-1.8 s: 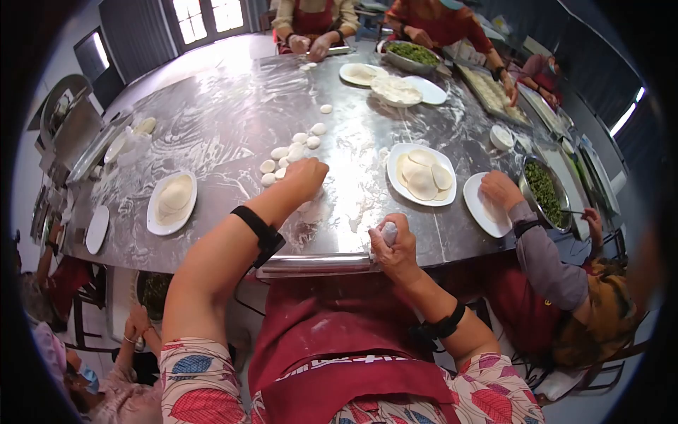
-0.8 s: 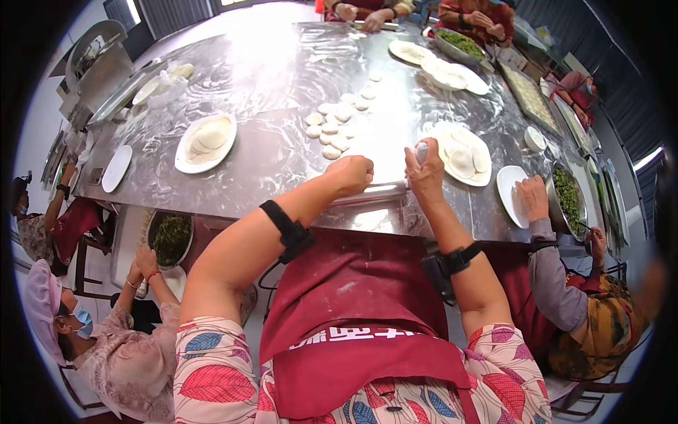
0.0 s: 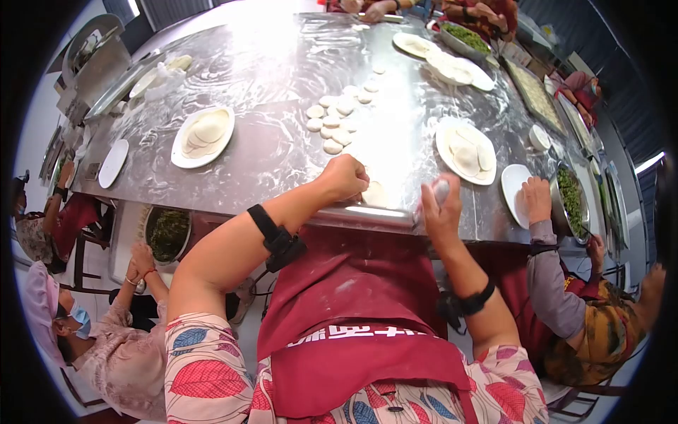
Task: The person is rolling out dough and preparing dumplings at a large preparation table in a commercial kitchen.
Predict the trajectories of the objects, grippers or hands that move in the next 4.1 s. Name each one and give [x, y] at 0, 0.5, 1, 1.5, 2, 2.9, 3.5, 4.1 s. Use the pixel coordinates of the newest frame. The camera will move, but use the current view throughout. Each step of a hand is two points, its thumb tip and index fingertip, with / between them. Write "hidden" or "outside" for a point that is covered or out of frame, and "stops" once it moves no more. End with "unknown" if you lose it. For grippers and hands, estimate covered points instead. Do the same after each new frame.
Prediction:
steel rolling pin with handle: [362, 216] [362, 219] [360, 218] [362, 216] [361, 219] [382, 216] [355, 217] [353, 220]
white dough piece: [373, 194] [377, 197] [377, 194] [374, 192] [372, 194] [462, 143] stops
white dough piece: hidden hidden hidden hidden hidden hidden [316, 125] [357, 184]
left hand: [366, 185]/[364, 185] [371, 191]/[368, 190] [367, 188]/[366, 188] [366, 187]/[365, 188] [364, 187]/[365, 183] [440, 123]/[435, 119] [321, 143]/[316, 140] [358, 179]/[359, 172]
right hand: [421, 184]/[434, 178] [423, 194]/[435, 189] [422, 192]/[434, 185] [422, 182]/[435, 176] [422, 190]/[435, 184] [423, 201]/[437, 192] stops

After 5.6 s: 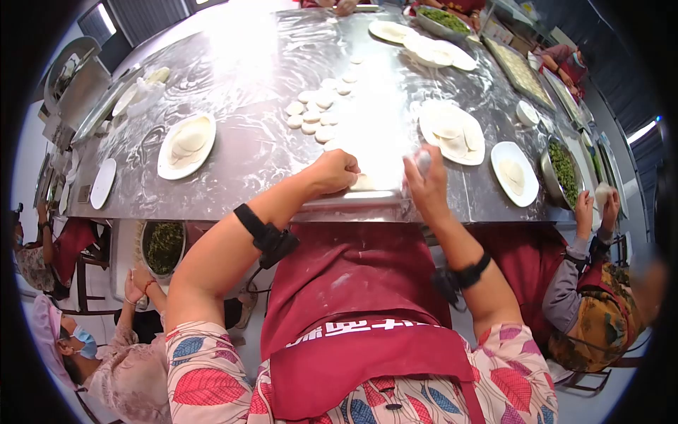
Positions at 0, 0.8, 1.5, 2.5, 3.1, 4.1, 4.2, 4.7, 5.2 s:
steel rolling pin with handle: [352, 198] [352, 204] [347, 197] [347, 202] [352, 211] [360, 208] [357, 209] [343, 211] [343, 188]
white dough piece: [361, 183] [365, 184] [363, 179] [360, 182] [353, 184] [451, 125] stops
left hand: [355, 179]/[355, 177] [361, 176]/[356, 173] [353, 173]/[350, 176] [347, 176]/[349, 173] [355, 173]/[351, 169] [334, 147]/[342, 145] [333, 143]/[338, 142] [337, 154]/[335, 144] [348, 173]/[346, 170]
right hand: [404, 163]/[417, 154] [407, 166]/[420, 159] [404, 156]/[418, 149] [405, 164]/[418, 156] [410, 190]/[423, 181] [411, 187]/[425, 177] [411, 185]/[424, 177] [410, 186]/[422, 181] [395, 139]/[405, 133]

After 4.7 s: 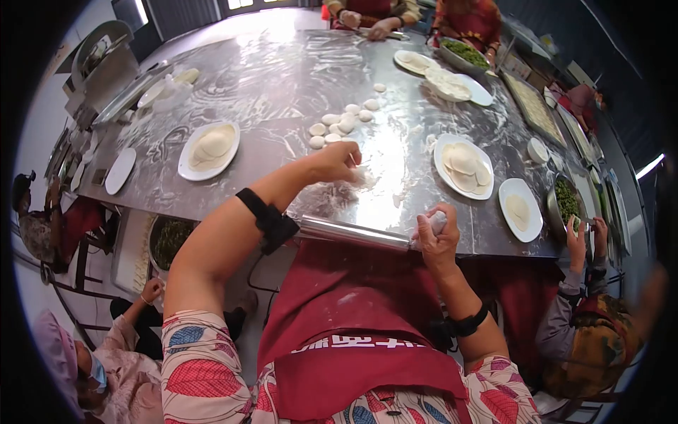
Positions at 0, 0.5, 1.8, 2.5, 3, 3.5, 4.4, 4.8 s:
steel rolling pin with handle: [355, 233] [357, 212] [357, 217] [359, 213] [360, 215] [361, 218] [360, 207] [380, 234]
white dough piece: [357, 175] hidden [369, 203] [377, 201] [377, 200] [379, 203] [359, 196] [393, 198]
left hand: [354, 179]/[353, 169] [362, 198]/[361, 195] [360, 198]/[361, 195] [371, 201]/[369, 198] [374, 197]/[368, 195] [374, 200]/[370, 197] [361, 192]/[356, 190] [410, 183]/[408, 181]
right hand: [420, 215]/[431, 212] [410, 170]/[419, 165] [413, 179]/[426, 172] [413, 175]/[426, 167] [413, 178]/[425, 169] [416, 181]/[430, 172] [407, 164]/[420, 155] [418, 226]/[434, 211]

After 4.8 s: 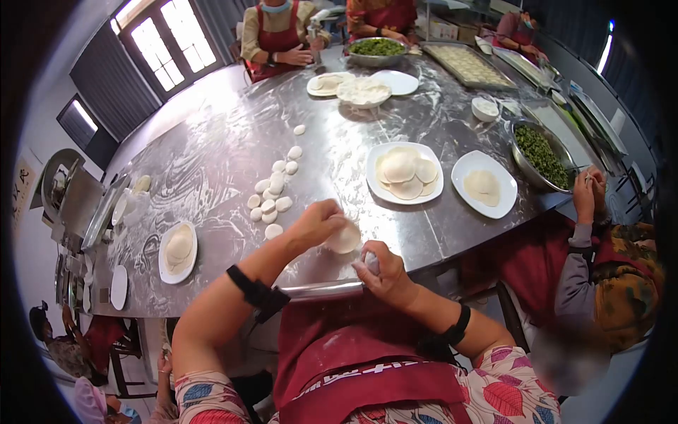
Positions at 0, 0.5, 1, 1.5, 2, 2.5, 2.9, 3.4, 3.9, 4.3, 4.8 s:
steel rolling pin with handle: [318, 290] [317, 292] [301, 291] [310, 271] [307, 265] [307, 265] [306, 263] [303, 262] [305, 262] [308, 271] [305, 270]
white dough piece: [342, 236] [399, 165] stops
white dough piece: [273, 231] [275, 232] [276, 232] hidden hidden hidden [322, 240] [324, 239] [325, 242] stops
left hand: [343, 222]/[341, 220] [341, 173]/[339, 170] [273, 231]/[261, 232] [319, 255]/[317, 248] [310, 251]/[310, 247] [313, 249]/[312, 244] [310, 247]/[307, 245] [312, 247]/[311, 245] [316, 246]/[313, 247] [312, 251]/[312, 248] [304, 251]/[306, 249]
right hand: [355, 267]/[364, 248] [358, 272]/[364, 250] [352, 246]/[359, 236] [341, 218]/[347, 207] [332, 213]/[338, 199] [334, 209]/[339, 196] [332, 206]/[336, 192] [330, 205]/[335, 194] [332, 209]/[337, 195] [338, 216]/[345, 204] [336, 213]/[341, 200]

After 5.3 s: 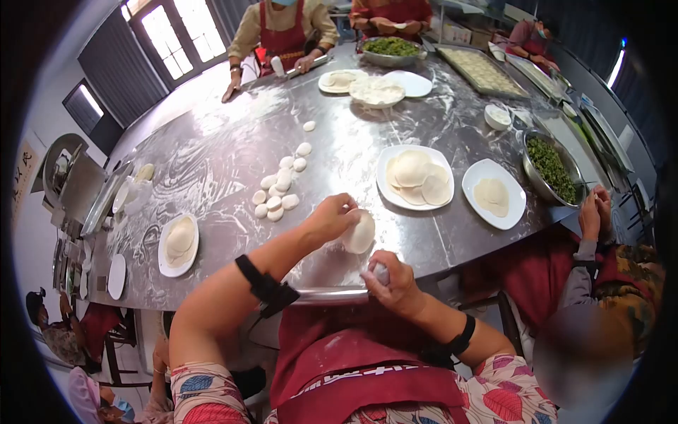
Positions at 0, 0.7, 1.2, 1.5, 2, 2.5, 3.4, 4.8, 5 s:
steel rolling pin with handle: [323, 296] [314, 270] [309, 268] [306, 289] [307, 293] [315, 294] [311, 267] [312, 268] [313, 293]
white dough piece: [359, 232] [407, 169] stops
white dough piece: hidden hidden hidden hidden [287, 232] [320, 241] hidden [321, 252] [318, 266]
white dough piece: [308, 126] [308, 126] [316, 142] [308, 197] stops
left hand: [360, 216]/[358, 214] [288, 128]/[284, 121] [317, 158]/[320, 141] [303, 206]/[312, 186] [267, 225]/[254, 226] [311, 237]/[309, 233] [312, 251]/[312, 247] [313, 253]/[314, 251] [311, 259]/[311, 257]
right hand: [364, 276]/[372, 258] [361, 270]/[364, 244] [359, 263]/[363, 238] [364, 264]/[369, 247] [360, 254]/[366, 240] [362, 260]/[369, 246] [339, 213]/[346, 201] [341, 214]/[351, 200] [359, 249]/[369, 234]

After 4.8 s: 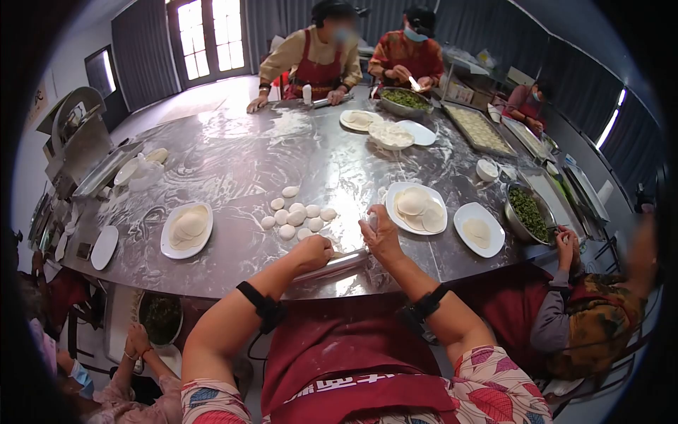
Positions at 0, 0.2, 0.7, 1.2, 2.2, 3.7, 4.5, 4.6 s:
steel rolling pin with handle: [328, 267] [329, 288] [329, 290] [328, 288] [330, 283] [346, 281] [328, 275] [329, 286]
white dough piece: [337, 255] [333, 268] [336, 265] [334, 266] [329, 268] [412, 203] stops
white dough piece: [304, 233] [304, 233] [304, 233] [304, 233] [304, 233] [326, 223] [333, 256] [328, 267]
left hand: [330, 255]/[329, 255] [327, 261]/[324, 261] [327, 261]/[325, 259] [326, 259]/[326, 256] [329, 261]/[326, 263] [329, 220]/[331, 213] [331, 260]/[328, 255] [324, 262]/[323, 258]
right hand: [362, 224]/[372, 214] [376, 252]/[386, 241] [377, 256]/[385, 246] [376, 252]/[385, 243] [374, 252]/[384, 240] [379, 262]/[388, 247] [368, 237]/[376, 228] [374, 249]/[382, 240]

